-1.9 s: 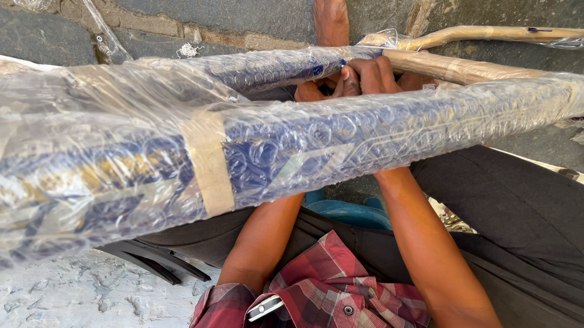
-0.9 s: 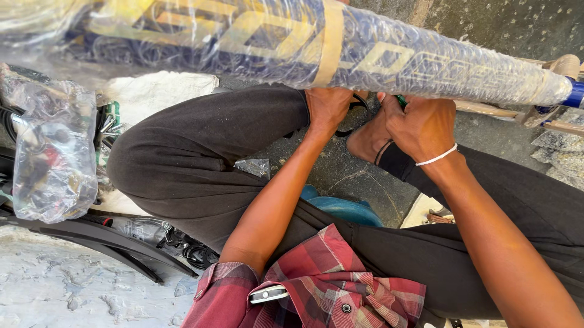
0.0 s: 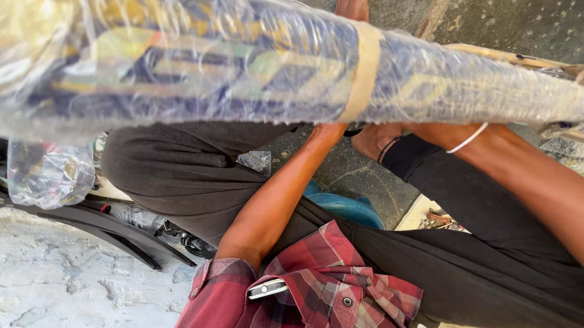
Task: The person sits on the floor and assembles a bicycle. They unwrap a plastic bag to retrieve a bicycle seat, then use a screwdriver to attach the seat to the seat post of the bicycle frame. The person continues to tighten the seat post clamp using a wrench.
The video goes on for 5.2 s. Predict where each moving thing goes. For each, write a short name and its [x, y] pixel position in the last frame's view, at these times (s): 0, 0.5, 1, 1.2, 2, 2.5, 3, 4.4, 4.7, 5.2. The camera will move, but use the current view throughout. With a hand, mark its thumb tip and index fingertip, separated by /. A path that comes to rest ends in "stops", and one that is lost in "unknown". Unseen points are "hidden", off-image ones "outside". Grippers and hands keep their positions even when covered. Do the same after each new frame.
green-handled screwdriver: hidden hidden hidden [467, 154] [430, 225] [438, 201] stops
L-shaped hex key: hidden hidden hidden hidden hidden hidden hidden [429, 146] [385, 129] [386, 63]
black plastic bottle cage: [354, 128] [348, 130] [342, 131] [341, 114] [267, 91] [253, 84] [258, 89] [365, 208] [359, 173] [327, 117]
left hand: [364, 76]/[357, 70] [351, 92]/[345, 86] [356, 76]/[349, 70] [344, 73]/[337, 64] [278, 69]/[259, 56] [257, 72]/[241, 61] [263, 72]/[252, 63] [401, 155]/[401, 160] [378, 115]/[380, 130] [333, 60]/[310, 29]
right hand: [400, 95]/[401, 83] [395, 99]/[395, 87] [409, 123]/[414, 114] [476, 168]/[479, 160] [438, 214]/[441, 221] [461, 254]/[465, 254] [436, 269]/[440, 265] [469, 158]/[441, 138] [409, 106]/[398, 101] [386, 68]/[389, 65]

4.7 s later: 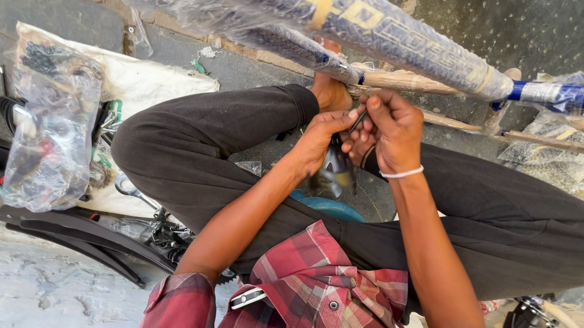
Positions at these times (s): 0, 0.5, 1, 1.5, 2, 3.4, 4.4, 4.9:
L-shaped hex key: [358, 121] [354, 69] [350, 68] [354, 87] [353, 93] hidden hidden [348, 88]
black plastic bottle cage: [339, 166] [306, 107] [305, 110] [307, 111] stops
left hand: [351, 111]/[354, 126] [308, 55]/[289, 36] [309, 55]/[292, 36] [306, 56]/[289, 35] [313, 64]/[290, 43] [305, 67]/[286, 52] [307, 60]/[294, 41] [307, 60]/[295, 46]
right hand: [374, 96]/[365, 96] [354, 73]/[356, 72] [356, 76]/[357, 67] [355, 66]/[351, 74] [353, 63]/[352, 71] [348, 76]/[349, 68] [346, 71]/[348, 84] [352, 59]/[345, 66]

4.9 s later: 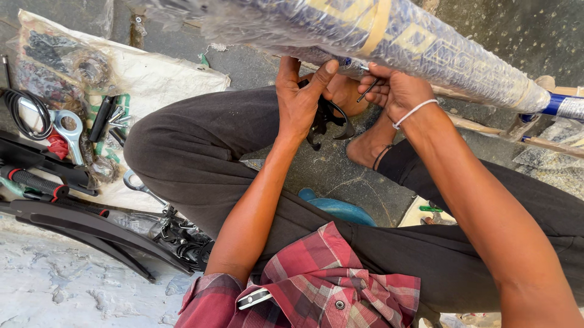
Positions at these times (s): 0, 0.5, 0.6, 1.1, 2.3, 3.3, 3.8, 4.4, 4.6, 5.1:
L-shaped hex key: [368, 90] [372, 87] [368, 89] [369, 69] [371, 91] [377, 88] [381, 73] stops
black plastic bottle cage: [328, 120] [328, 119] [327, 120] [329, 120] [325, 120] [319, 120] stops
right hand: [374, 60]/[366, 67] [384, 86]/[391, 75] [379, 82]/[388, 76] [367, 63]/[364, 85] [375, 101]/[391, 72] [363, 100]/[368, 91] [381, 39]/[396, 39] [386, 31]/[393, 49] [385, 57]/[390, 79] [395, 59]/[381, 68]

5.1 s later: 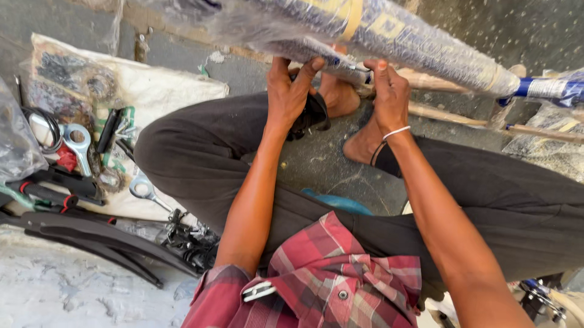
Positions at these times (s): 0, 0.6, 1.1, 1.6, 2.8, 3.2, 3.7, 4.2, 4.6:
right hand: [380, 56]/[367, 66] [374, 70]/[374, 70] [375, 76]/[375, 56] [384, 60]/[366, 49] [373, 57]/[367, 54] [377, 57]/[376, 57] [357, 88]/[361, 82] [363, 75]/[355, 67] [368, 79]/[369, 71]

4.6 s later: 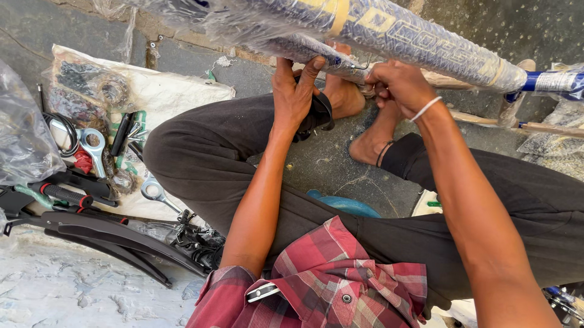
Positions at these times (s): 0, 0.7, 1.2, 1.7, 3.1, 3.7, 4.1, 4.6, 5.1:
L-shaped hex key: [367, 68] [368, 78] [371, 69] [369, 65] [370, 65] [368, 58] [357, 77] [364, 77] [367, 71]
right hand: [370, 79]/[372, 71] [371, 105]/[360, 91] [374, 95]/[370, 75] [367, 89]/[370, 49] [382, 91]/[376, 65] [374, 91]/[376, 90] [358, 107]/[344, 87] [375, 93]/[365, 80] [384, 93]/[375, 86]

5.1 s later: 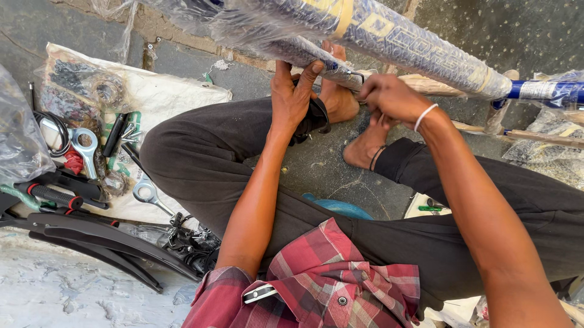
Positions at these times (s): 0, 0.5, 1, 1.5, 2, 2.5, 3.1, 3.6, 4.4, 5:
L-shaped hex key: [361, 78] [361, 67] [367, 65] [362, 76] [362, 74] [361, 83] [364, 83] [363, 79] [367, 75] [369, 77]
right hand: [377, 100]/[368, 93] [376, 89]/[372, 80] [386, 82]/[381, 70] [371, 92]/[369, 91] [374, 88]/[368, 83] [386, 74]/[380, 74] [378, 89]/[374, 88] [376, 98]/[373, 98] [372, 65]/[368, 67] [375, 95]/[363, 92]

